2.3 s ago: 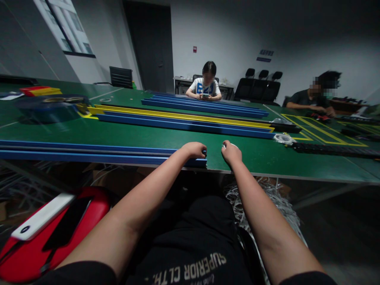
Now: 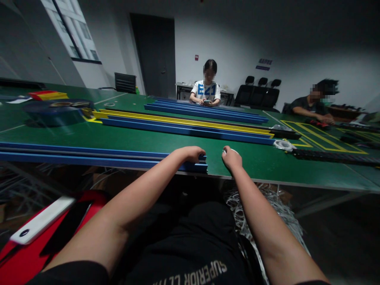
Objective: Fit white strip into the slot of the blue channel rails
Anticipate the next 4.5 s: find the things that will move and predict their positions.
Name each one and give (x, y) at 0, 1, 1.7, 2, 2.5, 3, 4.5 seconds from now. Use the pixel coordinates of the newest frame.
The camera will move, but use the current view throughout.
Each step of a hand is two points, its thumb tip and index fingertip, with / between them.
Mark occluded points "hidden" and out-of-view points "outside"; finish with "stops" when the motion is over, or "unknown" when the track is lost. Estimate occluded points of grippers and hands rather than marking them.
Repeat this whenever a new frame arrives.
long blue channel rail: (91, 158) (91, 158) (91, 158) (81, 157) (98, 157) (172, 161) (194, 162)
white tape roll: (230, 153) (226, 151) (208, 142) (211, 145) stops
left hand: (197, 163)/(204, 160) (148, 159)/(157, 154) (151, 158)/(154, 156) (150, 159)/(156, 156) (152, 158)/(159, 155) (159, 158)/(167, 151) (146, 148)/(144, 152)
right hand: (224, 153)/(225, 150) (222, 152)/(225, 145) (204, 142)/(203, 140) (158, 158)/(168, 152) (178, 155)/(185, 155) (247, 162)/(245, 158) (222, 153)/(226, 160)

